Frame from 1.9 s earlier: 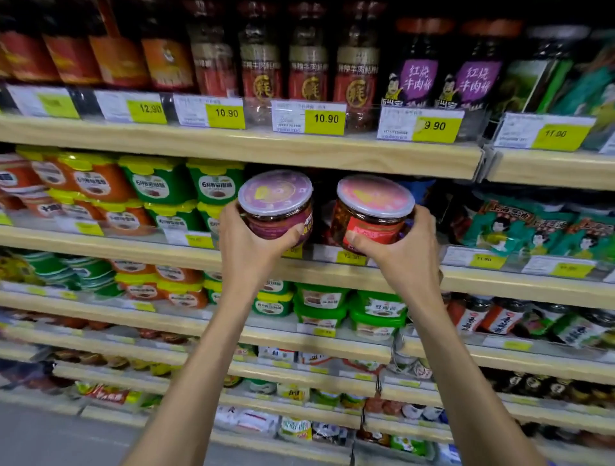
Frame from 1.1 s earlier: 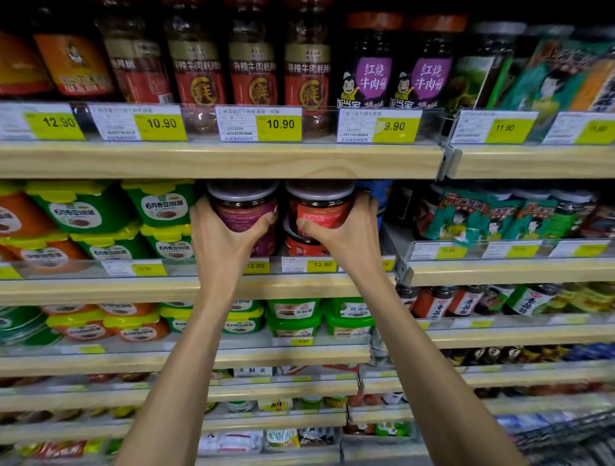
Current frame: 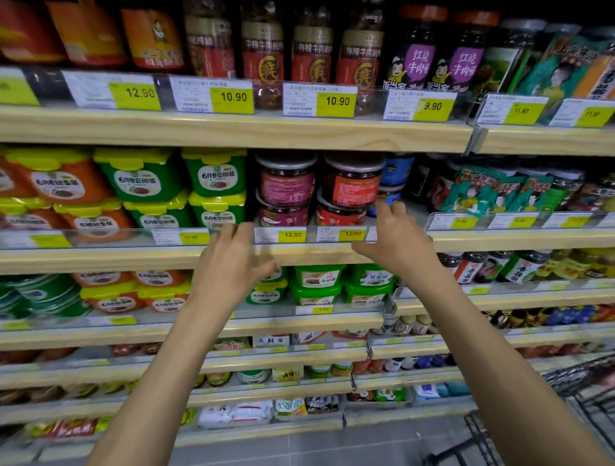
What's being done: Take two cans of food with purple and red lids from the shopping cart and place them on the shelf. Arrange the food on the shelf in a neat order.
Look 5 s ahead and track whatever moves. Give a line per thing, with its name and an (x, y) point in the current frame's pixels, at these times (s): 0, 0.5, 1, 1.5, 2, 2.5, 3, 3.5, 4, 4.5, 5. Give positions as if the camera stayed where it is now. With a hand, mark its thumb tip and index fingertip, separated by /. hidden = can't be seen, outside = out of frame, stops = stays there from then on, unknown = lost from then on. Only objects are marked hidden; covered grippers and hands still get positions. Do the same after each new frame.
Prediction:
left hand: (279, 261)/(251, 226) (200, 351)/(190, 301) outside outside outside outside outside outside outside outside outside
right hand: (354, 244)/(377, 211) (248, 329)/(272, 276) outside/(80, 402) outside outside outside outside outside outside outside outside

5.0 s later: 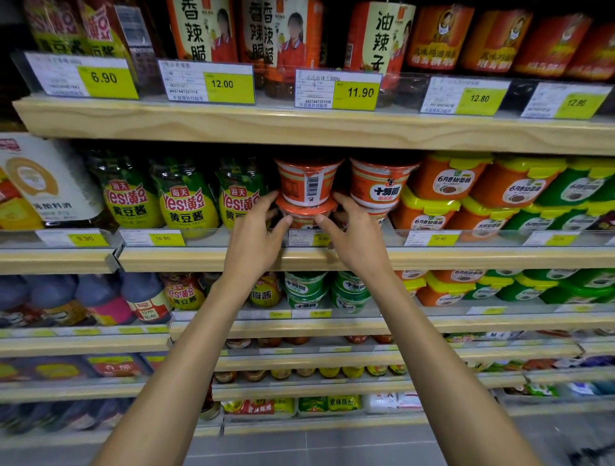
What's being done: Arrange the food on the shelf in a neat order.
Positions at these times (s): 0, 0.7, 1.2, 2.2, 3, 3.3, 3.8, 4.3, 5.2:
left hand: (290, 216)/(276, 186) (295, 224)/(277, 186) (322, 224)/(321, 214) (369, 195)/(351, 181) (357, 220)/(352, 189) (365, 216)/(354, 190) (369, 221)/(355, 195) (373, 224)/(363, 208) (440, 188)/(421, 179)
right hand: (314, 213)/(330, 190) (311, 220)/(324, 194) (398, 208)/(408, 200) (382, 193)/(397, 183) (386, 214)/(393, 195) (380, 212)/(389, 193) (379, 219)/(391, 201) (425, 216)/(438, 201) (471, 191)/(468, 187)

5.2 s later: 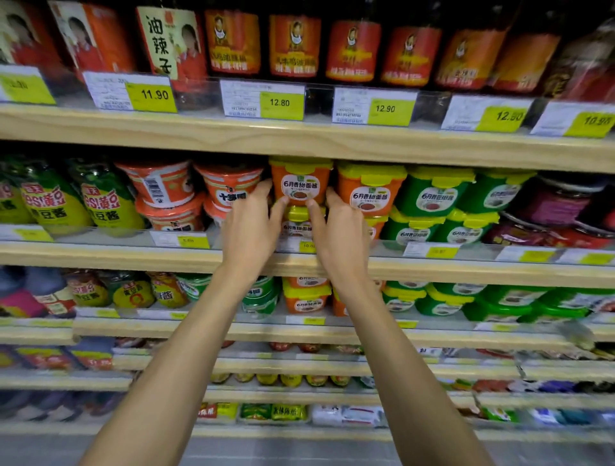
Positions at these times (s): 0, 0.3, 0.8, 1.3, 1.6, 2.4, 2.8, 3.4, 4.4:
orange box with yellow lid: (298, 222) (299, 219) (301, 220) (301, 220) (301, 224) (284, 219) stops
orange box with yellow lid: (374, 227) (374, 227) (374, 227) (374, 227) (374, 227) (374, 227) (352, 232) stops
left hand: (285, 193)/(277, 183) (283, 186)/(274, 188) (277, 210)/(272, 195) (285, 214)/(280, 203) (285, 216)/(278, 209) (336, 221)/(325, 208) (353, 200)/(334, 190) (351, 192)/(340, 195) (347, 219)/(338, 209)
right hand: (313, 196)/(324, 193) (307, 194)/(319, 196) (322, 211)/(329, 207) (306, 213)/(319, 201) (307, 219)/(321, 207) (387, 222)/(408, 214) (383, 205)/(399, 187) (381, 196)/(388, 203) (369, 215)/(378, 212)

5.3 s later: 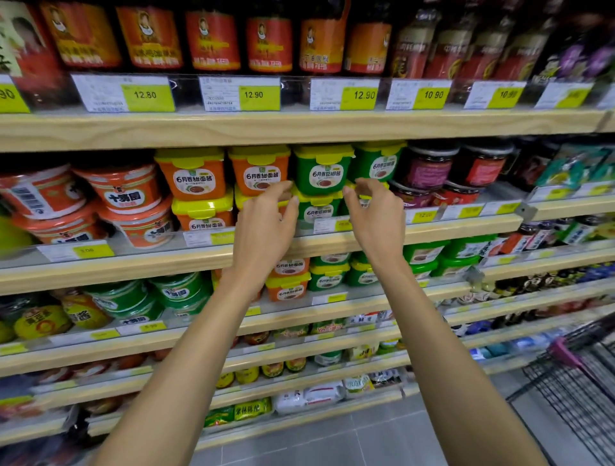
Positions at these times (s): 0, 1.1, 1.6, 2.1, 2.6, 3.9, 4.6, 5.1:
green box with yellow lid: (359, 199) (359, 199) (359, 199) (359, 199) (359, 199) (363, 202) (369, 201) (376, 204)
left hand: (294, 193)/(289, 175) (306, 175)/(298, 185) (304, 199)/(298, 189) (307, 202)/(300, 193) (313, 198)/(303, 193) (356, 176)/(347, 188) (359, 196)/(353, 179) (366, 200)/(353, 181)
right hand: (347, 183)/(358, 179) (331, 177)/(336, 174) (334, 195)/(339, 183) (330, 203)/(335, 201) (345, 208)/(352, 189) (382, 177)/(388, 174) (380, 185)/(380, 187) (385, 192)/(386, 188)

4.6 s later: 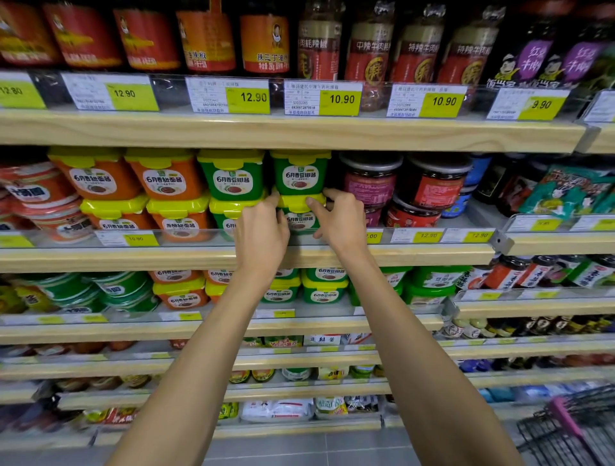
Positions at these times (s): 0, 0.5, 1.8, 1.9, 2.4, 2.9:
left hand: (278, 208)/(277, 190) (283, 213)/(274, 191) (355, 195)/(343, 187) (353, 195)/(346, 189) (349, 194)/(341, 195) (353, 202)/(344, 196)
right hand: (308, 197)/(314, 200) (311, 206)/(320, 202) (376, 196)/(390, 184) (376, 196)/(389, 182) (371, 195)/(381, 181) (376, 201)/(380, 193)

